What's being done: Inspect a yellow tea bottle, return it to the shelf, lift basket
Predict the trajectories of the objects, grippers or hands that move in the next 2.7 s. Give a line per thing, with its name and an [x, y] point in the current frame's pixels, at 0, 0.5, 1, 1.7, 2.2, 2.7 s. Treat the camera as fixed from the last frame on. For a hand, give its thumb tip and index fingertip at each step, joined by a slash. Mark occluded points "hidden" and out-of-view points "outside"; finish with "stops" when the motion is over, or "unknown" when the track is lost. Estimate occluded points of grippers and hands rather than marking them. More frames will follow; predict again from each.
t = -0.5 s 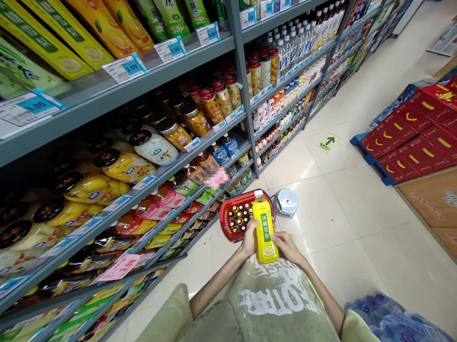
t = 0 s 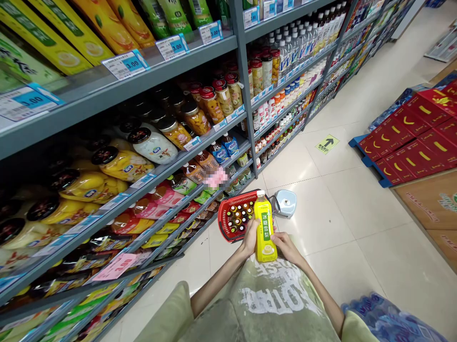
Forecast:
yellow tea bottle with white cap: [264, 229] [257, 230] [250, 236] [263, 222] [273, 226] [290, 226]
left hand: [262, 217]/[266, 215] [250, 209]/[262, 215] [240, 212]/[256, 216] [256, 208]/[264, 207] [269, 214]/[265, 203] [280, 219]/[275, 203]
right hand: [270, 236]/[271, 248] [279, 225]/[273, 242] [273, 227]/[278, 244] [267, 240]/[261, 230] [275, 233]/[269, 226] [290, 228]/[277, 242]

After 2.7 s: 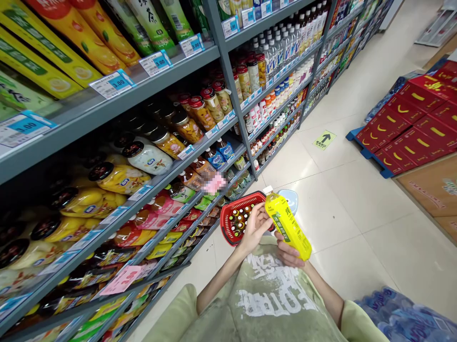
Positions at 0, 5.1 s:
left hand: [272, 219]/[267, 204] [253, 238]/[253, 236]
right hand: [287, 227]/[275, 242] [273, 229]/[273, 233]

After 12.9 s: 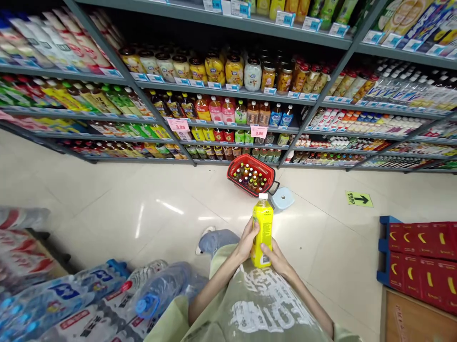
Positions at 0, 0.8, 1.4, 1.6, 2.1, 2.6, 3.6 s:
yellow tea bottle with white cap: [262, 233] [106, 213] [74, 236] [79, 239] [69, 234] [79, 228] [282, 286]
left hand: [258, 222]/[264, 219] [83, 202]/[117, 197] [39, 236]/[76, 222] [48, 238]/[82, 224] [37, 233]/[70, 219] [55, 228]/[81, 213] [295, 243]/[307, 281]
right hand: [253, 242]/[249, 237] [95, 222]/[107, 220] [70, 245]/[78, 249] [82, 239]/[82, 252] [84, 225]/[69, 247] [89, 220]/[78, 239] [295, 293]/[271, 277]

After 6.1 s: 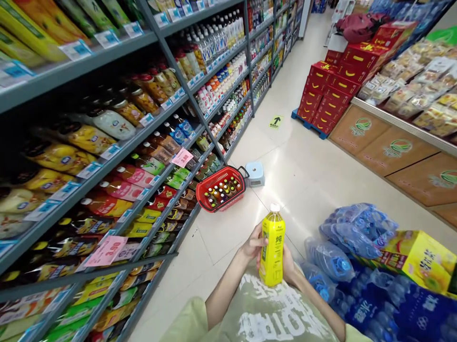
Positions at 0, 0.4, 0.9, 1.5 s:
yellow tea bottle with white cap: [272, 247] [278, 232] [284, 227] [296, 225]
left hand: [267, 242]/[273, 226] [272, 219]/[277, 222] [280, 217]/[280, 215] [291, 216]/[291, 217]
right hand: [277, 235]/[258, 244] [286, 220]/[269, 228] [287, 220]/[275, 224] [299, 217]/[286, 227]

